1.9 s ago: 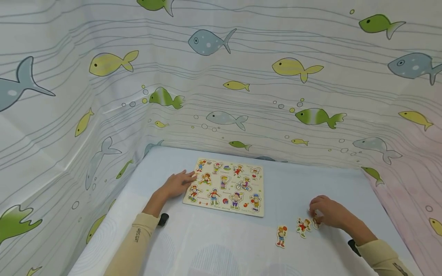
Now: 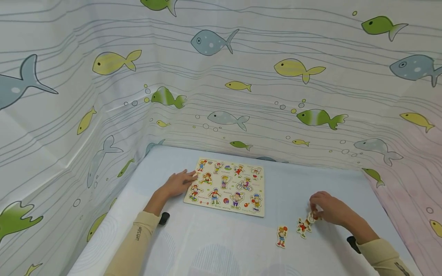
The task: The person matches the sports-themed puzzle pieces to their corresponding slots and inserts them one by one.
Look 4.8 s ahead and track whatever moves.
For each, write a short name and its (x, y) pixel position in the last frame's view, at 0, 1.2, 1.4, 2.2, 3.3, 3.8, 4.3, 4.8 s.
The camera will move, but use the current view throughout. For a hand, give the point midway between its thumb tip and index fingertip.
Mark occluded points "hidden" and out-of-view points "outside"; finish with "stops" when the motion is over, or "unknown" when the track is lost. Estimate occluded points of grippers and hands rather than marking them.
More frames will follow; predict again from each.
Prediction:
small red-shirted athlete puzzle piece: (312, 218) (292, 200) (286, 196) (272, 181) (257, 172) stops
right hand: (310, 216) (291, 201) (286, 198) (270, 185) (255, 170) (253, 172) stops

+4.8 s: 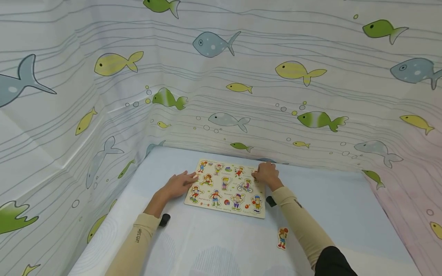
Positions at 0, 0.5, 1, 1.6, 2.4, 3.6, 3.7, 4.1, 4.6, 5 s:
right hand: (252, 175) (255, 175) (259, 176) (264, 186) (269, 206) (277, 241) stops

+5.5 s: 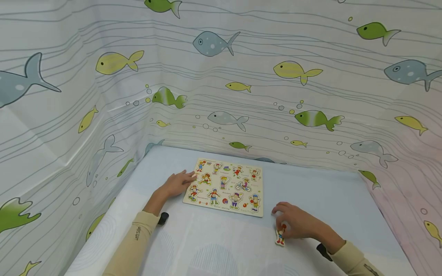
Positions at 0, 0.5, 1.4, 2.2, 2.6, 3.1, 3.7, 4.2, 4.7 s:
basketball player puzzle piece: (280, 235) (274, 217) (249, 191) (227, 176) (220, 169) (210, 166) (202, 164) stops
right hand: (276, 235) (270, 219) (245, 194) (225, 177) (216, 171) (207, 167) (201, 165) (198, 164) (196, 165)

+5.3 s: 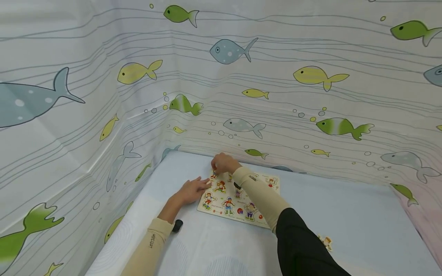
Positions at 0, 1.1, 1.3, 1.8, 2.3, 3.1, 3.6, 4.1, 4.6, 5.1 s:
right hand: (211, 173) (211, 172) (211, 172) (211, 172) (214, 172) (223, 173) (231, 178) (246, 182) (256, 185) (268, 194)

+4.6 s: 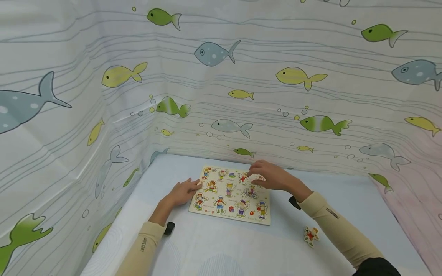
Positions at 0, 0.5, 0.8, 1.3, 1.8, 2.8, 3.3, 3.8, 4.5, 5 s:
soccer player puzzle piece: (311, 236) (311, 236) (311, 236) (311, 236) (311, 236) (311, 236) (311, 237) (311, 236) (305, 232) (303, 222)
right hand: (246, 182) (258, 190) (265, 199) (275, 214) (287, 231) (303, 237) (309, 237) (310, 238) (306, 231) (302, 221)

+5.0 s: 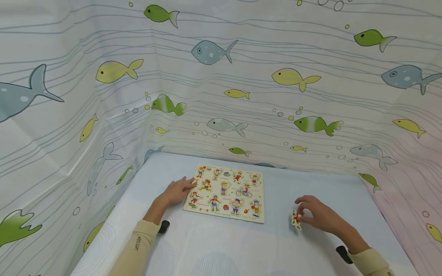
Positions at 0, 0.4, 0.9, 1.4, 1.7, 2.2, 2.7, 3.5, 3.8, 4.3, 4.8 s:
soccer player puzzle piece: (296, 219) (290, 206) (284, 201) (272, 192) (267, 189) (255, 182) (247, 179) (239, 177) stops
right hand: (295, 219) (289, 208) (283, 202) (269, 194) (264, 190) (252, 182) (244, 179) (235, 177) stops

